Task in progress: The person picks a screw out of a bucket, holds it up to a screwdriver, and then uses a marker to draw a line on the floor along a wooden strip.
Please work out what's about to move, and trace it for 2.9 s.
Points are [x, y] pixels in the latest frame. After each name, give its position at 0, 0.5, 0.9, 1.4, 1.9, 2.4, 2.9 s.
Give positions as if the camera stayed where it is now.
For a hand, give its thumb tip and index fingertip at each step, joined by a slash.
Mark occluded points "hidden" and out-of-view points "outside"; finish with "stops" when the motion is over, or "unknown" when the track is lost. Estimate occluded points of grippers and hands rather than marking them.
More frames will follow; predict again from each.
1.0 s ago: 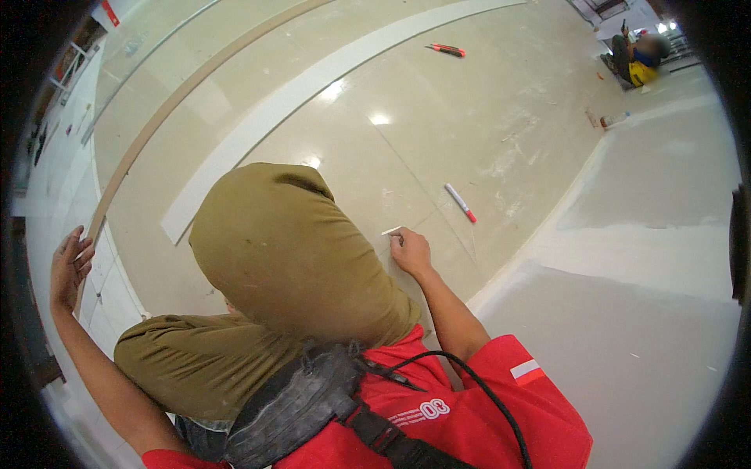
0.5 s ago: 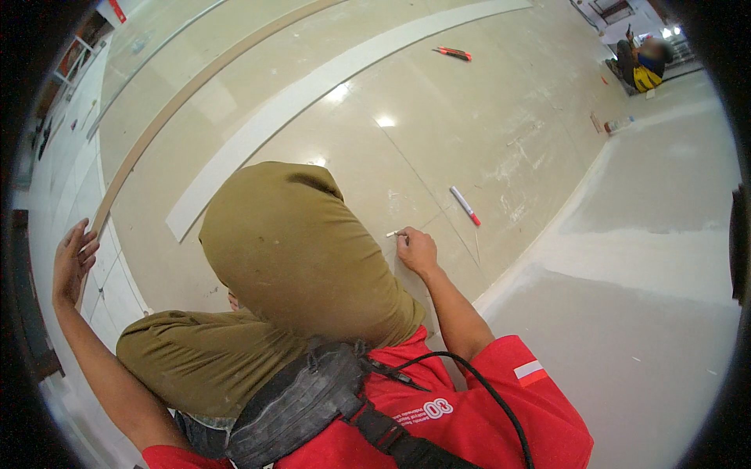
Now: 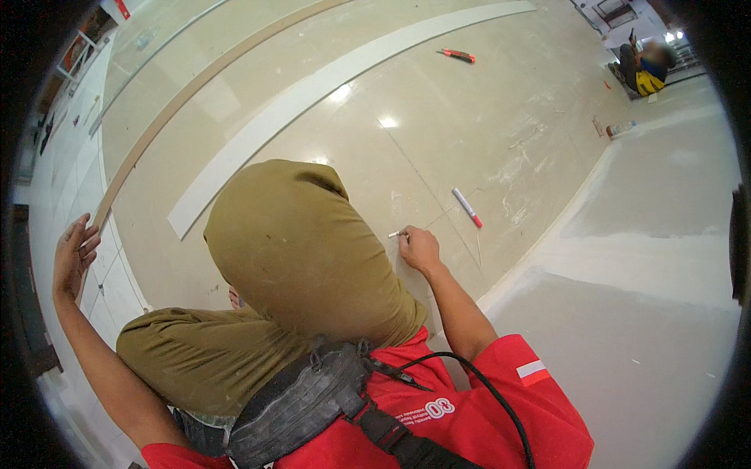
small thin white stick: [395, 233] [393, 231] [407, 222] [405, 220] [383, 162] [51, 117] [51, 172]
left hand: [83, 218]/[87, 215] [81, 215]/[87, 211] [85, 213]/[92, 212] [86, 212]/[92, 210] [94, 204]/[102, 207] [59, 154]/[83, 137] [54, 189]/[70, 173]
right hand: [404, 238]/[404, 235] [403, 236]/[404, 231] [422, 225]/[418, 222] [407, 226]/[411, 225] [384, 160]/[388, 161] [61, 113]/[71, 104] [65, 183]/[60, 179]

